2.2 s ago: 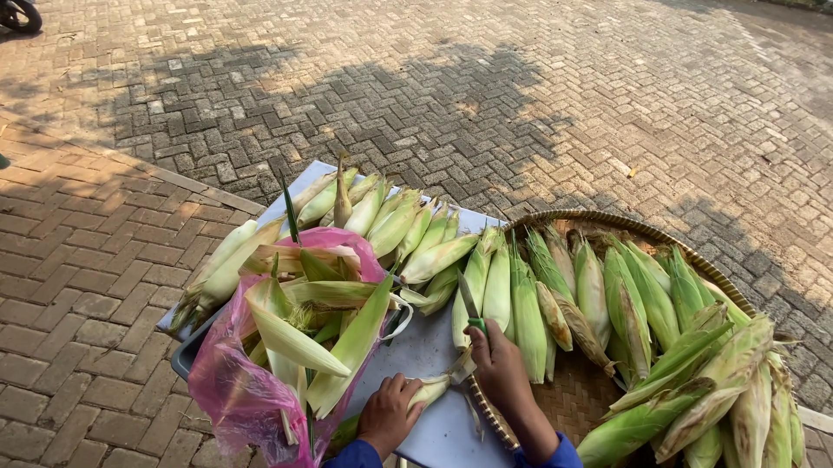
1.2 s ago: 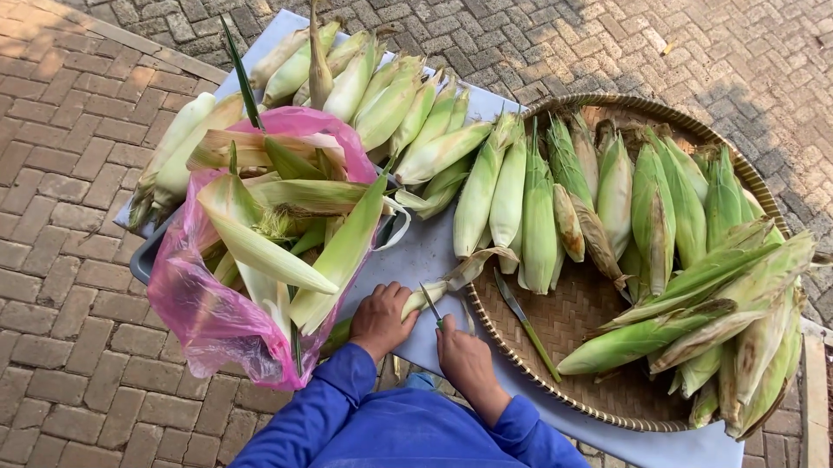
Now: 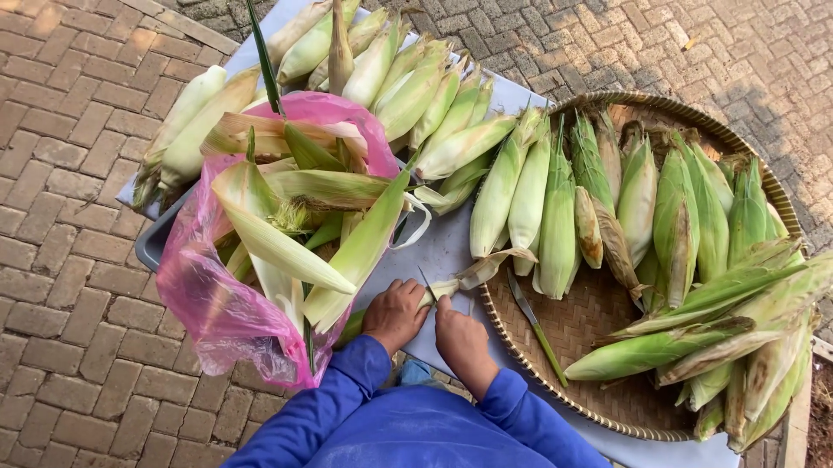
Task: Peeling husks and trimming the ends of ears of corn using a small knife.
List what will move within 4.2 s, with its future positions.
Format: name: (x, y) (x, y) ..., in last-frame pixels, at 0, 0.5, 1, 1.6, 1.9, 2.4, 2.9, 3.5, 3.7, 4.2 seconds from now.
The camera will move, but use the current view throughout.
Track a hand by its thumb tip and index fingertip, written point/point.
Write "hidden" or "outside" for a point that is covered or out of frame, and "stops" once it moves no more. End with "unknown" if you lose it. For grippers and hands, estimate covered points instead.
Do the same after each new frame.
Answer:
small knife with bright green handle: (429, 289) (440, 308) (433, 289) (440, 304) (429, 278) (474, 291) (477, 297) (423, 235) stops
knife with slim olive handle: (536, 326) (536, 326) (536, 326) (536, 326) (536, 326) (536, 326) (536, 326) (537, 315) (550, 312) (430, 295)
ear of corn in green husk: (384, 313) (384, 312) (385, 305) (384, 313) (385, 300) (386, 295) (387, 299) (383, 301) (380, 297) (376, 306)
left hand: (428, 309)/(421, 297) (426, 307)/(420, 293) (425, 303)/(418, 291) (428, 314)/(421, 287) (424, 300)/(418, 285) (423, 299)/(416, 282) (428, 296)/(416, 278) (423, 299)/(417, 275) (417, 299)/(415, 273) (414, 302)/(404, 281)
right hand: (449, 322)/(449, 315) (446, 335)/(455, 326) (441, 312)/(446, 308) (444, 329)/(455, 323) (439, 308)/(445, 303) (475, 311)/(486, 308) (478, 315)/(489, 286) (535, 325)/(545, 314) (546, 332)/(553, 321) (444, 325)/(446, 320)

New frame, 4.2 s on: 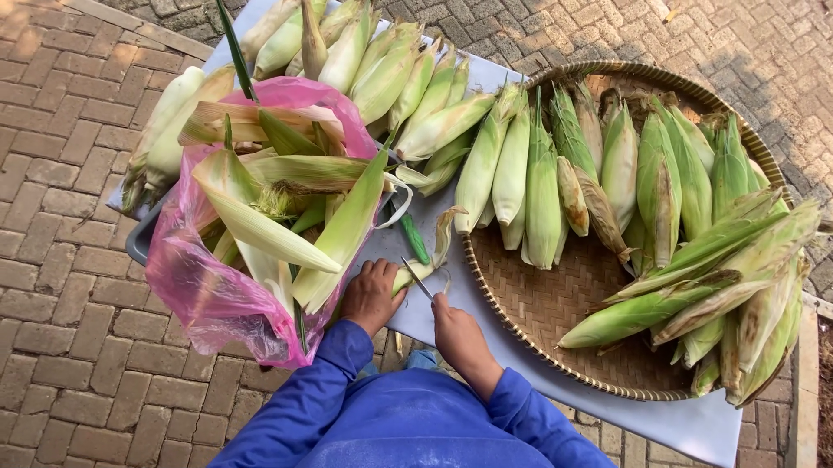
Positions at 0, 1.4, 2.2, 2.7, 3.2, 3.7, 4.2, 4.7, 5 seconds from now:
knife with slim olive handle: (420, 283) (407, 264) (413, 270) (432, 287) (434, 291) (429, 276) (420, 272) (428, 282) (417, 271)
left hand: (405, 291)/(394, 272) (403, 287)/(397, 274) (409, 294)/(401, 279) (419, 301)/(407, 284) (420, 298)/(414, 286) (421, 294)/(413, 281) (419, 292)/(412, 281) (419, 290)/(411, 278) (414, 286)/(404, 276)
right hand: (435, 312)/(437, 306) (427, 297)/(427, 297) (422, 295)/(427, 300) (444, 313)/(446, 317) (445, 317)/(453, 321) (441, 305)/(447, 311) (432, 294)/(438, 304) (438, 305)/(442, 313) (429, 294)/(435, 303)

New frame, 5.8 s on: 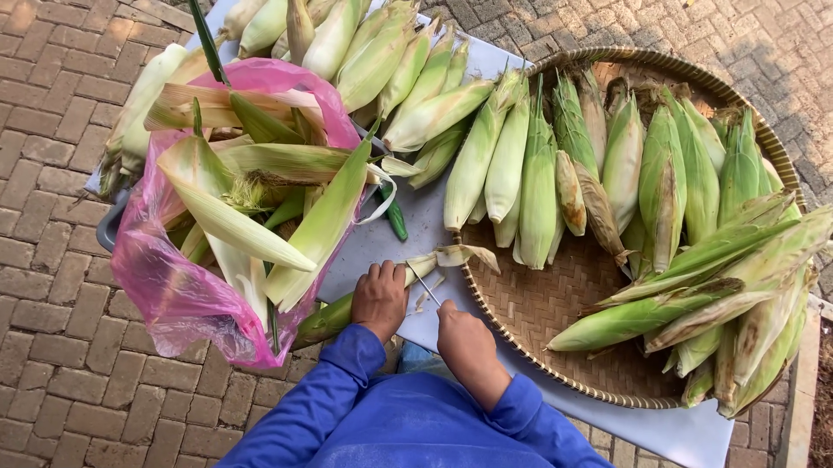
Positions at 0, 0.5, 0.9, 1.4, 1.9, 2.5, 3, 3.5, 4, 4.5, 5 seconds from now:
knife with slim olive handle: (426, 286) (417, 276) (417, 266) (429, 293) (428, 292) (420, 284) (432, 295) (424, 283) (424, 274) (423, 276) (428, 291)
ear of corn in green husk: (359, 304) (349, 305) (352, 296) (352, 317) (358, 321) (360, 325) (362, 315) (357, 315) (359, 308) (358, 310) (355, 300)
left hand: (409, 286)/(402, 273) (406, 281)/(400, 270) (405, 280)/(398, 267) (410, 302)/(406, 278) (411, 299)/(410, 295) (413, 302)/(409, 287) (414, 301)/(411, 288) (415, 297)/(411, 282) (415, 300)/(412, 280) (416, 291)/(411, 275) (411, 282)/(403, 263)
right hand: (439, 310)/(448, 314) (440, 303)/(440, 302) (433, 299)/(435, 301) (439, 316)/(444, 325) (438, 311)/(445, 320) (433, 304)/(440, 312) stops

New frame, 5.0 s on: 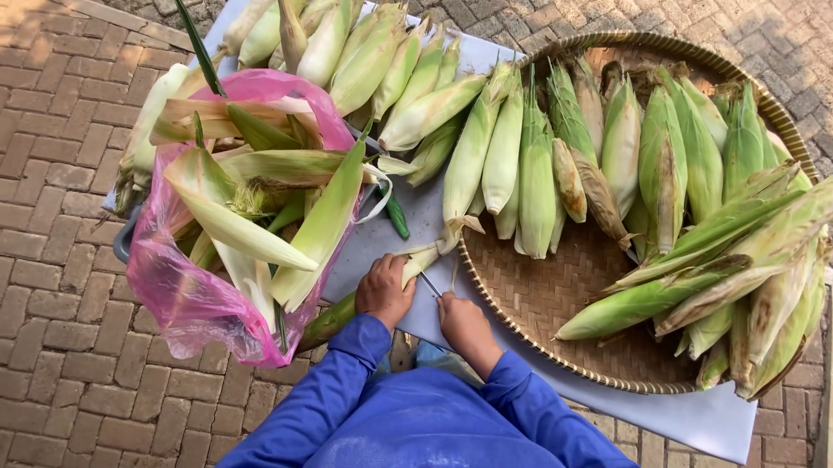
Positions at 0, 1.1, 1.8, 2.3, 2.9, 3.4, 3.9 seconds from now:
knife with slim olive handle: (431, 286) (433, 233) (487, 258) (428, 277) (478, 260) (470, 264) (462, 268)
ear of corn in green husk: (359, 298) (373, 304) (403, 299) (390, 266) (406, 299) (396, 257) (405, 256)
left hand: (413, 277)/(404, 259) (417, 298)/(408, 271) (429, 319)/(415, 283) (410, 280)/(389, 252) (424, 311)/(402, 281) (358, 241)/(359, 208) (413, 283)/(380, 220)
right hand: (435, 297)/(442, 305) (433, 272)/(438, 266) (464, 261)/(456, 284) (453, 306)/(445, 304) (447, 287)/(449, 284) (413, 310)/(428, 261) (430, 293)/(438, 269)

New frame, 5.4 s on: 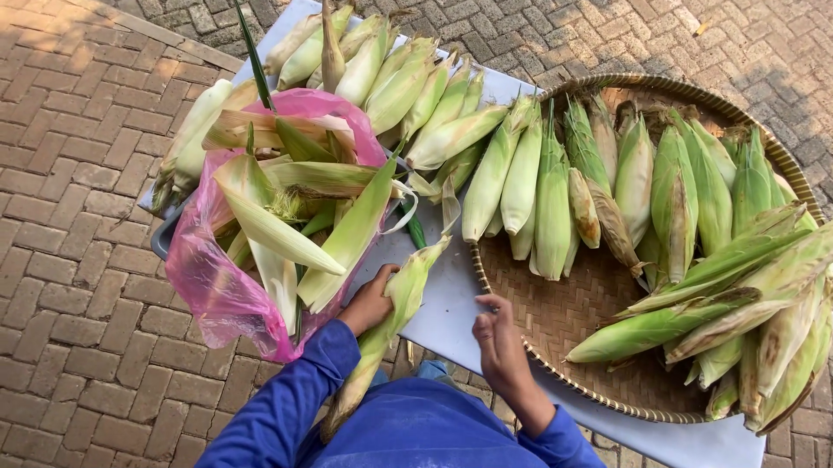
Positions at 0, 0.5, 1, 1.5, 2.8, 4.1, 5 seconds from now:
knife with slim olive handle: (489, 309) (440, 296) (458, 288) (472, 273) hidden (518, 289) hidden
ear of corn in green husk: (384, 328) (372, 346) (389, 326) (380, 325) (384, 329) (383, 314) (230, 370)
corn stalk end with husk leaves: hidden hidden hidden (453, 256) (435, 261) (479, 271) (330, 221)
left hand: (405, 295)/(401, 270) (407, 307)/(398, 279) (418, 299)/(414, 268) (416, 304)/(415, 278) (410, 291)/(403, 273) (400, 261)/(401, 243) (100, 392)/(138, 312)
right hand: (481, 313)/(481, 299) (446, 316)/(446, 316) (421, 298)/(446, 280) (468, 279)/(469, 271) (439, 307)/(439, 307) (521, 304)/(527, 293) (350, 235)/(337, 206)

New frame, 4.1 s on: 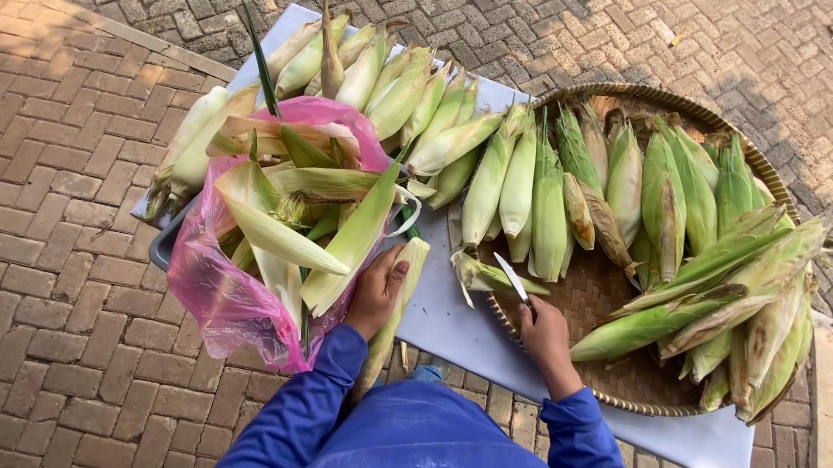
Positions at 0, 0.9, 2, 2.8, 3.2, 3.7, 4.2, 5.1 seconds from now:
knife with slim olive handle: (521, 290) hidden (555, 359) (555, 359) (555, 359) (555, 359) hidden hidden
ear of corn in green husk: (388, 316) (244, 374) (400, 270) (410, 299) (420, 258) (413, 262) (410, 286) (407, 300)
corn stalk end with husk leaves: (479, 272) (340, 222) (286, 237) stops
left hand: (405, 263)/(405, 245) (116, 398)/(149, 316) (375, 253)/(368, 218) (367, 258)/(379, 244) (406, 267)/(386, 240) (381, 275)/(385, 231) (388, 293)/(402, 242) (399, 316)/(420, 270)
right hand: (521, 304)/(527, 293) (360, 237)/(347, 208) (413, 260)/(405, 232) (421, 291)/(400, 238) (431, 251)/(431, 208) (424, 236)/(423, 202) (433, 220)/(421, 207) (437, 231)/(402, 211)

